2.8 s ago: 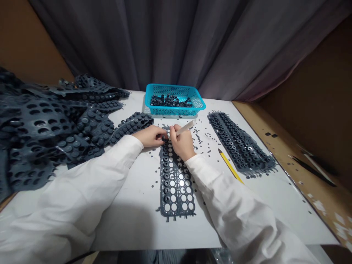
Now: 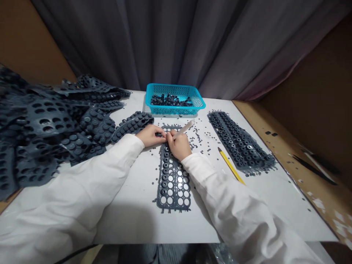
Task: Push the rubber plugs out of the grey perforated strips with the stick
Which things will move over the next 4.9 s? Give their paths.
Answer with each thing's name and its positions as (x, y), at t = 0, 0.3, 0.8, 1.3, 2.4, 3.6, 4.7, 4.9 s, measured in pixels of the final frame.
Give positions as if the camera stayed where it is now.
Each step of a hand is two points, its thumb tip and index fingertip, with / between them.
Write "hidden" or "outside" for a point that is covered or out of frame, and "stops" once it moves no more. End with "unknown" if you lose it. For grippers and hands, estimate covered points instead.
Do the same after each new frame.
white pointed stick: (184, 129) (182, 130) (172, 127) (173, 132) (183, 130) (179, 131) (181, 129) (182, 128)

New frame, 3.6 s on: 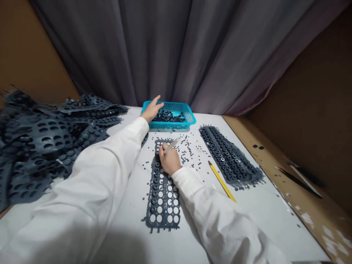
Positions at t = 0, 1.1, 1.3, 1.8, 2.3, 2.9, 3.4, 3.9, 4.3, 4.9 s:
white pointed stick: (172, 145) (173, 143) (174, 142) (173, 142) (177, 142) (207, 130) (199, 211) (191, 210) (187, 212) (184, 212)
right hand: (161, 147)/(161, 151) (161, 147)/(161, 152) (161, 147)/(162, 152) (161, 147)/(161, 152) (162, 146)/(164, 153) (179, 125)/(182, 136) (166, 201)/(167, 208) (163, 202)/(164, 216) stops

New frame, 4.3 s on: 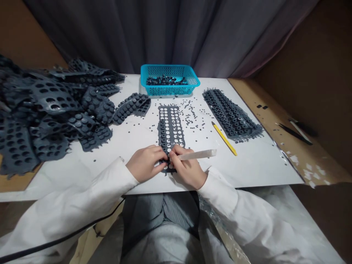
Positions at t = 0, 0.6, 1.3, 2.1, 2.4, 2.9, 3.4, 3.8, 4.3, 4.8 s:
white pointed stick: (194, 155) (191, 156) (191, 156) (194, 156) (194, 156) (195, 154) (195, 154) (194, 153) (199, 155) (203, 174)
left hand: (166, 163)/(166, 161) (162, 158)/(163, 161) (162, 154)/(162, 157) (160, 152)/(160, 152) (162, 157)/(162, 156) (161, 163)/(165, 159) (160, 160)/(161, 162) (158, 158)/(158, 160) (162, 158)/(160, 159) (163, 160)/(163, 161)
right hand: (171, 151)/(173, 161) (170, 152)/(174, 160) (171, 151)/(175, 160) (171, 151)/(176, 160) (171, 151)/(175, 160) (172, 151)/(176, 160) (172, 151)/(176, 160) (172, 151)/(176, 160) (171, 152)/(174, 161) (173, 166)/(174, 167)

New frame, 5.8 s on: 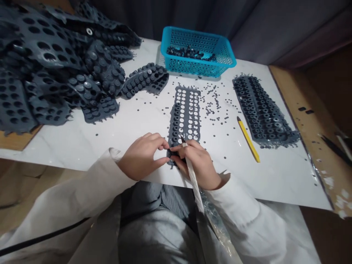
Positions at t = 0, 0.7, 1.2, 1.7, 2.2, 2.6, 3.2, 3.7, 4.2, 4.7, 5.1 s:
white pointed stick: (192, 175) (197, 178) (203, 175) (203, 176) (228, 177) (225, 143) (214, 136) (192, 124) (190, 122) (195, 122) (210, 134)
left hand: (168, 156)/(168, 150) (168, 157)/(173, 150) (174, 153)/(172, 158) (170, 151)/(167, 159) (169, 154)/(169, 145) (176, 147)/(178, 145) (173, 147)/(175, 146) (174, 146)/(175, 147) (171, 138)/(169, 140) (171, 138)/(168, 139) (170, 143)/(168, 143)
right hand: (177, 157)/(180, 161) (179, 159)/(186, 158) (181, 156)/(193, 155) (183, 156)/(192, 155) (203, 145)/(199, 138) (196, 133)/(194, 143) (187, 135)/(188, 145) (178, 132)/(176, 136) (178, 131)/(177, 136) (181, 131)/(177, 136) (183, 134)/(184, 146)

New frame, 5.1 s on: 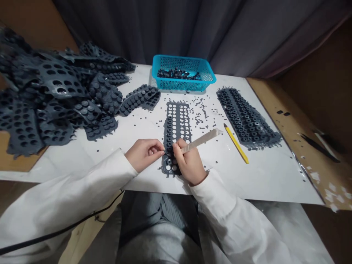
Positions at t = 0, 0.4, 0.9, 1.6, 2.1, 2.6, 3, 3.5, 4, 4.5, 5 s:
white pointed stick: (198, 142) (207, 140) (207, 141) (208, 140) (209, 140) (208, 140) (207, 139) (238, 150) (232, 183) (226, 205) (323, 119)
small dark rubber plug: hidden hidden hidden hidden hidden hidden hidden hidden (169, 158) (179, 158) hidden
left hand: (165, 153)/(163, 153) (167, 157)/(170, 150) (168, 156)/(172, 153) (165, 157)/(167, 154) (165, 157)/(171, 156) (163, 155)/(164, 156) (156, 154)/(157, 158) (168, 148)/(168, 146) (175, 149)/(178, 159) (186, 149)/(184, 161) unknown
right hand: (175, 144)/(177, 155) (179, 142)/(180, 154) (179, 143)/(180, 154) (179, 142)/(181, 154) (180, 142)/(181, 154) (180, 143)/(181, 154) (181, 142)/(183, 154) (193, 139)/(187, 148) (195, 155)/(207, 159) (186, 166)/(209, 165) (290, 111)/(320, 110)

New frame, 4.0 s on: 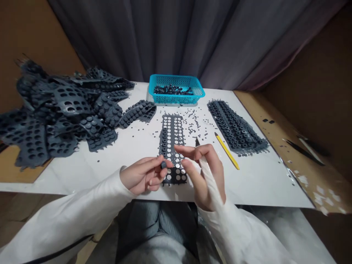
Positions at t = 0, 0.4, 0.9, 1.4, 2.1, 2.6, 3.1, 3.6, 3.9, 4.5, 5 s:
white pointed stick: (211, 183) (208, 203) (297, 127) (258, 134) (197, 146) (194, 150) (186, 155) (189, 154) (193, 152) (195, 151) (191, 151)
small dark rubber plug: (164, 165) (173, 165) hidden hidden (272, 125) stops
left hand: (166, 156)/(170, 165) (176, 156)/(177, 168) unknown
right hand: (182, 161)/(192, 164) (176, 171)/(194, 169) (270, 120)/(294, 119) unknown

